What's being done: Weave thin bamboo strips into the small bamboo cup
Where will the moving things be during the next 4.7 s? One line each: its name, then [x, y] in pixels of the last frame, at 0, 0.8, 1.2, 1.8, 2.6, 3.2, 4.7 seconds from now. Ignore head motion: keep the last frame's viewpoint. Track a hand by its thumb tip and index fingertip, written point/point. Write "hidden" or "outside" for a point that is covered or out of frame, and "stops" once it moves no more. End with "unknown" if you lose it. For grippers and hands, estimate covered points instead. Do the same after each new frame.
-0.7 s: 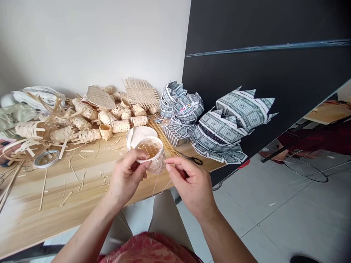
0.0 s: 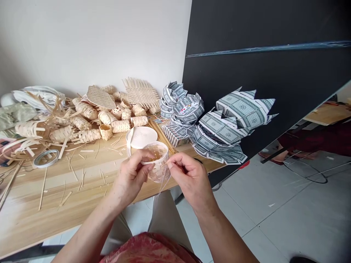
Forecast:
small woven bamboo cup: [156, 161] [158, 167] [160, 172] [158, 164] [153, 160] [151, 161] [163, 169]
needle with thin white thread: [166, 168] [174, 167] [177, 162] [166, 177] [171, 179] [165, 181] [177, 174]
left hand: [150, 164]/[154, 162] [155, 169]/[158, 173] [158, 169]/[156, 173] [158, 173]/[156, 176] [142, 182]/[149, 180] [142, 180]/[146, 180] [161, 164]/[164, 167]
right hand: [170, 163]/[170, 170] [183, 163]/[183, 175] [184, 158]/[189, 166] [164, 168]/[160, 179] [182, 167]/[172, 178] [169, 163]/[163, 176] [166, 159]/[165, 166]

